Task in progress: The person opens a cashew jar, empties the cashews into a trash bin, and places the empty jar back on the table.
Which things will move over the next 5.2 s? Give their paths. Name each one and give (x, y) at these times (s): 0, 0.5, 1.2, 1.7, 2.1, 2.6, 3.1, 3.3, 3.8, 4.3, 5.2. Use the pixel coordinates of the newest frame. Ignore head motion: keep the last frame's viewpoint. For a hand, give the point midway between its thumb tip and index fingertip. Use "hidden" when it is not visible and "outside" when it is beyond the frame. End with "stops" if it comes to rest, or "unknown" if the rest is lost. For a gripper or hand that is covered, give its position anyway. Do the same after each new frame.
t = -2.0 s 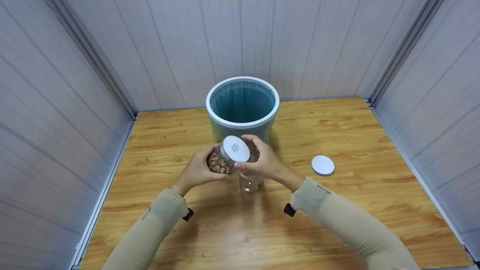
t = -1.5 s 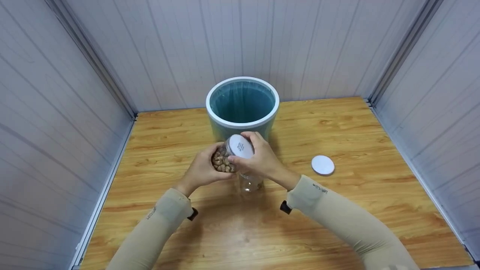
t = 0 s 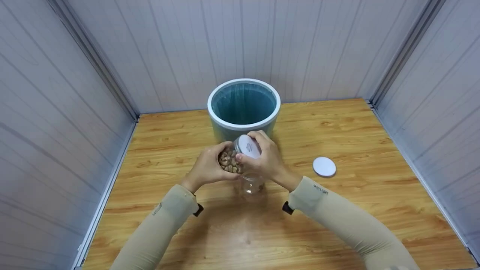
white jar lid with printed text: (248, 147) (249, 147) (247, 151) (250, 151) (251, 147) (252, 152) (253, 151) (253, 151) (255, 154) (255, 152) (259, 153)
right hand: (238, 145) (239, 145) (238, 149) (239, 148) (244, 144) (245, 151) (246, 148) (247, 145) (249, 153) (248, 149) (254, 153)

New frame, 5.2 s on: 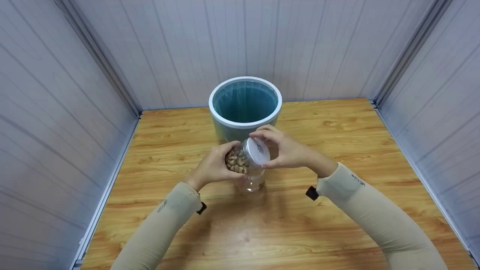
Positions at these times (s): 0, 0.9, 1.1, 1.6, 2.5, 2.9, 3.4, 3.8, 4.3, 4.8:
white jar lid with printed text: (258, 151) (257, 151) (258, 151) (258, 151) (257, 152) (258, 151) (266, 148) (271, 148) (275, 148) (279, 149)
right hand: (253, 150) (249, 146) (248, 149) (249, 151) (250, 151) (252, 150) (259, 147) (263, 147) (268, 146) (273, 147)

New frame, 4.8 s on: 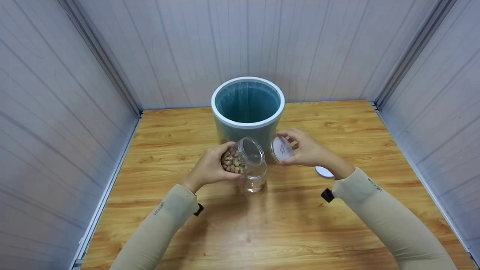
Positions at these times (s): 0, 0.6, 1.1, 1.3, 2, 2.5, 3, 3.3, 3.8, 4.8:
white jar lid with printed text: (282, 149) (286, 151) (286, 155) (287, 155) (289, 160) (291, 163) (292, 167) (294, 169) (296, 172) (296, 175)
right hand: (276, 147) (279, 150) (280, 153) (281, 154) (284, 158) (286, 162) (287, 166) (288, 167) (290, 170) (290, 172)

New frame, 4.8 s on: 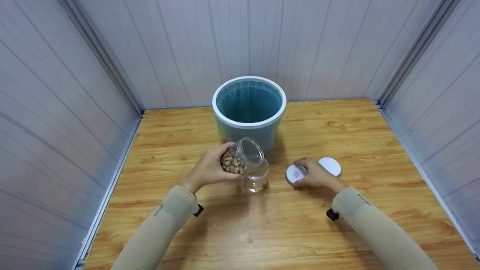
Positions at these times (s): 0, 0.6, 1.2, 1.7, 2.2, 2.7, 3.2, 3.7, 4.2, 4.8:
right hand: (291, 172) (291, 173) (291, 174) (291, 173) (292, 167) (294, 157) (294, 150) (294, 142) (292, 134) (293, 125)

